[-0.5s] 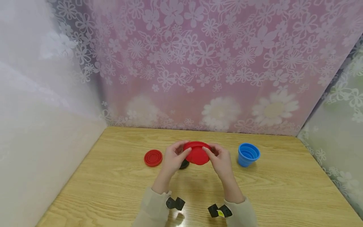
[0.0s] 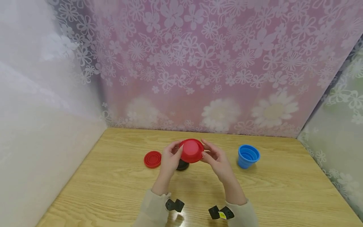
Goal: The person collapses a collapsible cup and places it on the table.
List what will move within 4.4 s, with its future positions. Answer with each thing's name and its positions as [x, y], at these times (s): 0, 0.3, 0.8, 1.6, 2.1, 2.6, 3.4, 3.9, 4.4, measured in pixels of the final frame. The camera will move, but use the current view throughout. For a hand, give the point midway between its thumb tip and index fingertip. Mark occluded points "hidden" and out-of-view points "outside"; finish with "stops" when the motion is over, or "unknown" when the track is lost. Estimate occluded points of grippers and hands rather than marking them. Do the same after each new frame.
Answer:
red collapsible cup: [192, 151] [194, 151] [198, 149] [188, 144] [189, 144] [191, 145] [195, 153] [197, 160] [196, 162]
left hand: [189, 144] [191, 144] [195, 146] [188, 141] [186, 140] [184, 143] [190, 147] [192, 154] [192, 155]

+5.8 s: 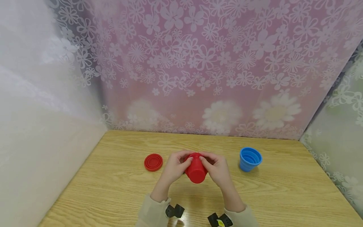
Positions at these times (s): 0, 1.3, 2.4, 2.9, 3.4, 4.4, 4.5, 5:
red collapsible cup: [196, 168] [195, 164] [196, 163] [199, 160] [200, 160] [199, 161] [198, 160] [194, 155]
left hand: [198, 156] [195, 155] [198, 156] [197, 156] [198, 155] [198, 154] [197, 154] [192, 149]

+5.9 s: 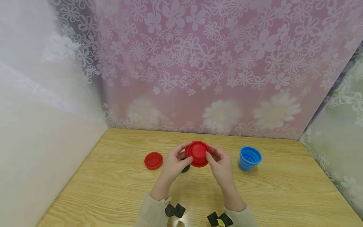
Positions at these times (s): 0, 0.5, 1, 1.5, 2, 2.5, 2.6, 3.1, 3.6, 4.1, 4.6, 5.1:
red collapsible cup: [198, 154] [192, 151] [194, 151] [196, 155] [196, 154] [193, 149] [193, 149] [195, 152] [195, 152] [196, 161] stops
left hand: [197, 149] [192, 147] [194, 147] [190, 149] [192, 145] [189, 142] [189, 143] [188, 149] [192, 145] [195, 152] stops
right hand: [208, 148] [203, 149] [205, 149] [209, 149] [209, 147] [205, 149] [206, 149] [210, 148] [208, 147] [204, 151] stops

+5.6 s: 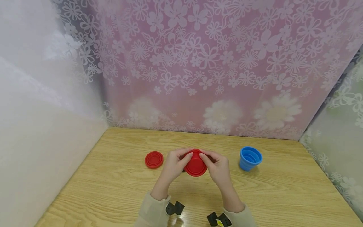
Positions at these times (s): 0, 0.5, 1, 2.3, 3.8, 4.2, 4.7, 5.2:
red collapsible cup: [196, 163] [196, 161] [200, 157] [197, 151] [202, 152] [207, 156] [209, 161] [209, 163]
left hand: [198, 151] [198, 150] [196, 152] [190, 147] [195, 151] [203, 155] [205, 161] [205, 163]
right hand: [204, 153] [205, 151] [210, 148] [213, 148] [216, 149] [219, 154] [222, 160] [221, 161]

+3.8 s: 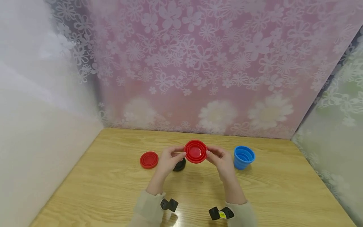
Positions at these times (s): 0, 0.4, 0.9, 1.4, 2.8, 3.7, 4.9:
red collapsible cup: [196, 151] [201, 155] [201, 159] [201, 160] stops
left hand: [190, 150] [197, 154] [200, 161] [200, 163] [218, 156] [238, 160] [236, 156]
right hand: [210, 149] [213, 153] [216, 159] [216, 160] [231, 156] [260, 158] [250, 155]

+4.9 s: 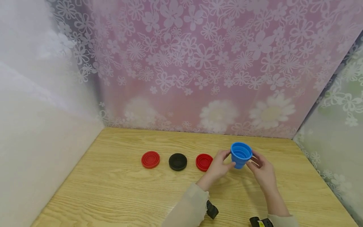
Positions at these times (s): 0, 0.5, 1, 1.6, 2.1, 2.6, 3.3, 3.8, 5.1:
blue collapsible cup: [240, 155] [231, 155] [215, 155] [200, 153] [198, 157] [198, 158] [196, 161] [195, 162] [200, 157]
left hand: [238, 156] [225, 152] [210, 151] [195, 148] [194, 145] [192, 148] [194, 150] stops
right hand: [252, 155] [242, 154] [227, 152] [213, 148] [211, 147] [208, 147] [205, 153] [204, 154] [209, 149]

